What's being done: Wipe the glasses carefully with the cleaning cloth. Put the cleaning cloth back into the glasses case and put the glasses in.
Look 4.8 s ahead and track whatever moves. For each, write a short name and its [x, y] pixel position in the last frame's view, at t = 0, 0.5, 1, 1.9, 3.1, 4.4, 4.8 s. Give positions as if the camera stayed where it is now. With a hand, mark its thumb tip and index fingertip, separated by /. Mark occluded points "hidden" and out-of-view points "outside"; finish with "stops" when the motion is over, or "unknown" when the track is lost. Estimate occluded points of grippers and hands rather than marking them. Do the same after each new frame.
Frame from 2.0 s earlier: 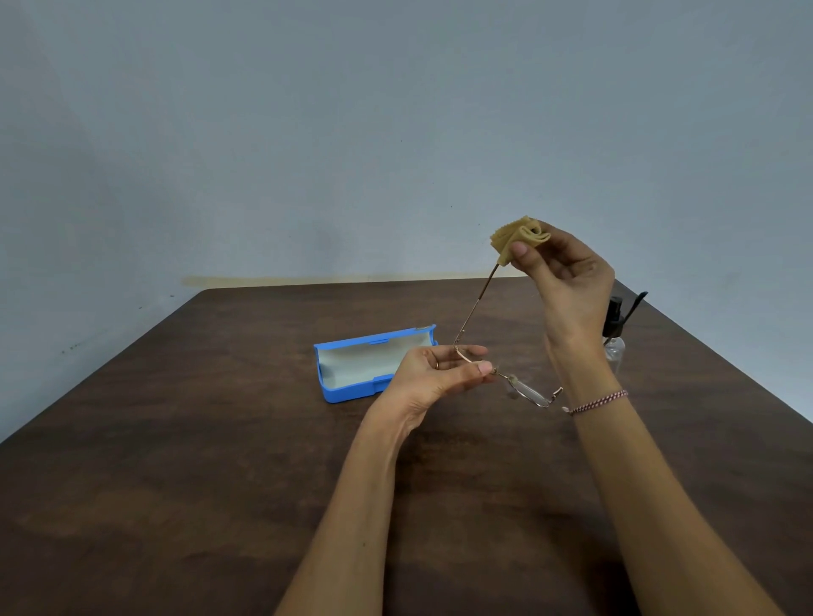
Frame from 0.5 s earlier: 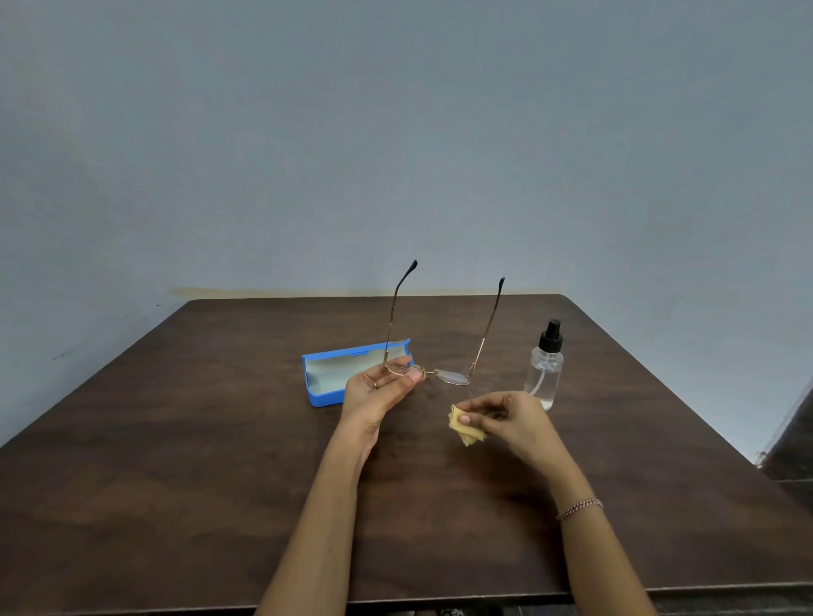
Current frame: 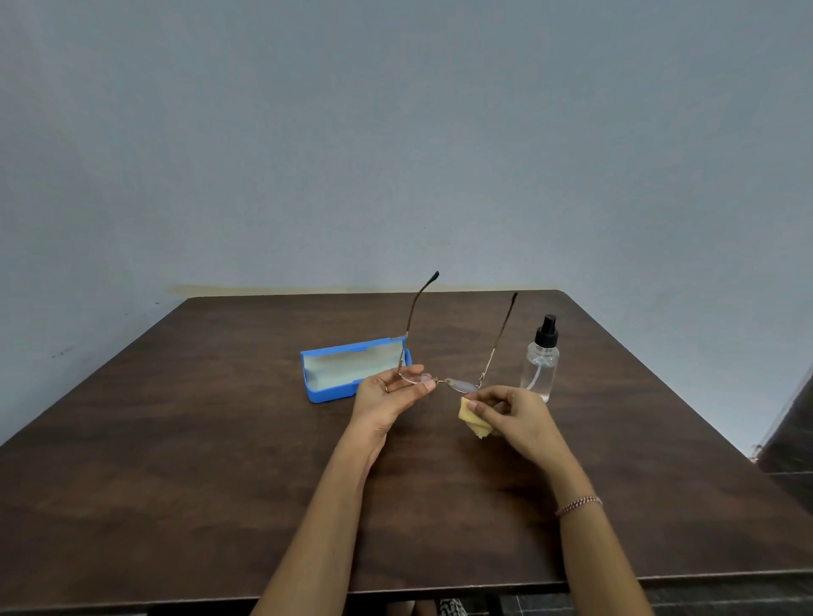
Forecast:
thin metal-framed glasses: [442, 380] [457, 404] [469, 419] stops
yellow cleaning cloth: [474, 418] [516, 419] [533, 421] [539, 415] [379, 435] [291, 434] [286, 431]
left hand: [436, 386]/[426, 370] [437, 388]/[437, 395] [451, 402]/[436, 419] [455, 388]/[432, 417] [389, 402]/[400, 400] [340, 390]/[345, 397] [309, 377]/[314, 386]
right hand: [470, 403]/[466, 401] [483, 417]/[485, 406] [504, 412]/[508, 413] [504, 408]/[506, 403] [395, 385]/[400, 383] [372, 386]/[356, 389] [370, 382]/[380, 363]

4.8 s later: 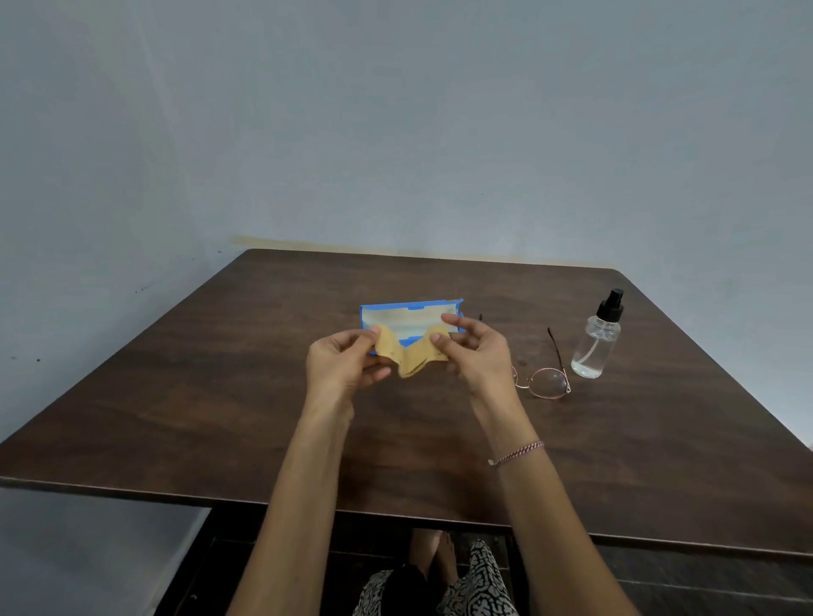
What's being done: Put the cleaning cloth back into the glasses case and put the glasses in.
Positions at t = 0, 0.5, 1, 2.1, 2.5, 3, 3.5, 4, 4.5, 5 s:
thin metal-framed glasses: [531, 382] [531, 382] [531, 382] [531, 382] [531, 382] [531, 382] [531, 382] [529, 380] [527, 378] [534, 362]
yellow cleaning cloth: [410, 354] [415, 324] [413, 319] [410, 330] [407, 334] [416, 339] stops
left hand: [377, 327]/[381, 336] [379, 321]/[376, 323] [375, 314]/[368, 317] [367, 333]/[368, 327] [365, 332]/[363, 324] [365, 319]/[359, 311] [441, 333]/[434, 326] [479, 358]/[468, 362] [477, 367]/[470, 358] [480, 357]/[475, 334]
right hand: [433, 338]/[441, 321] [445, 312]/[455, 302] [445, 321]/[454, 306] [463, 328]/[454, 325] [453, 327]/[450, 324] [473, 309]/[472, 307] [554, 318]/[555, 318] [569, 371]/[575, 377] [567, 380]/[575, 368] [567, 364]/[580, 345]

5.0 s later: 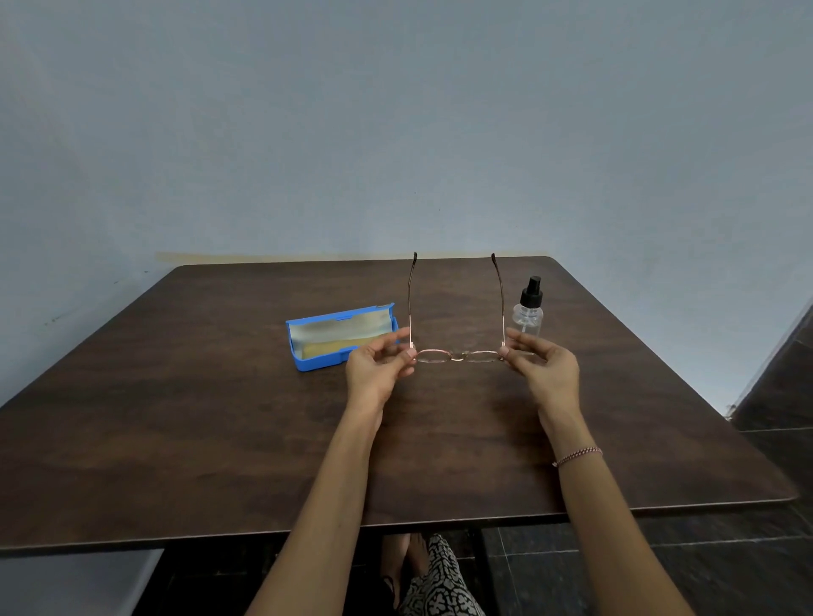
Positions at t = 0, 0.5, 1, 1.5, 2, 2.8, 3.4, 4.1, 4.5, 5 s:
thin metal-framed glasses: [457, 354] [458, 350] [444, 354] [387, 350] [349, 332] [345, 334] [341, 332] [349, 340] [354, 342] [355, 345]
left hand: [413, 354]/[408, 332] [413, 351]/[419, 342] [397, 352]/[391, 341] [340, 353]/[323, 357] [309, 340]/[307, 332] [304, 333]/[306, 330] [302, 347]/[305, 340] [311, 346]/[311, 347] [318, 347]/[316, 348] [294, 323]/[293, 317]
right hand: [496, 353]/[506, 332] [502, 353]/[505, 326] [488, 353]/[488, 337] [440, 347]/[435, 344] [398, 331]/[398, 323] [395, 326]/[393, 317] [389, 322]/[382, 311] [383, 332]/[388, 333] [388, 337]/[393, 335] [417, 295]/[420, 297]

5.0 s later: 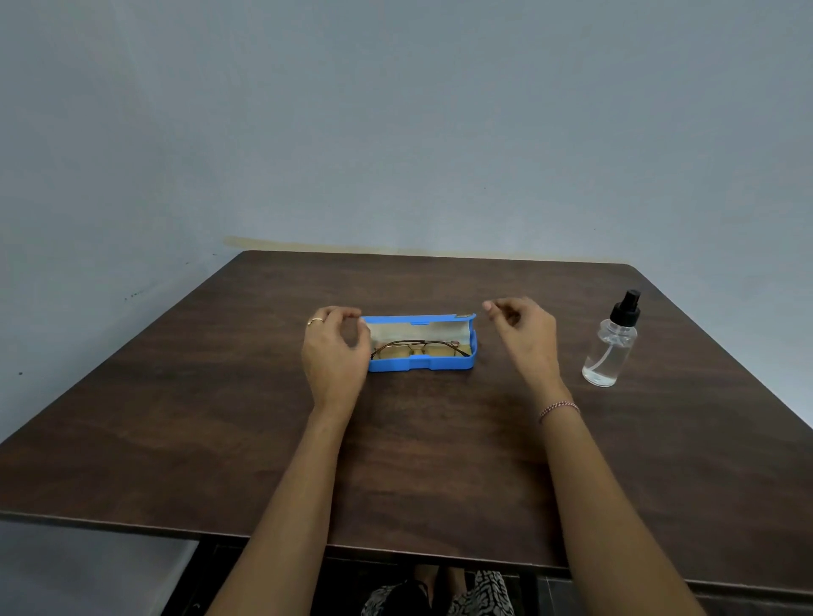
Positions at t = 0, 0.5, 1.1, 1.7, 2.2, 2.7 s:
left hand: [359, 320]/[357, 314] [381, 326]/[381, 314] [386, 337]/[371, 314] [389, 349]/[379, 323] [399, 352]/[387, 323] [504, 324]/[497, 311]
right hand: [489, 300]/[491, 303] [452, 324]/[450, 314] [452, 348]/[469, 313] [450, 359]/[462, 328] [461, 360]/[473, 328] [626, 305]/[627, 308]

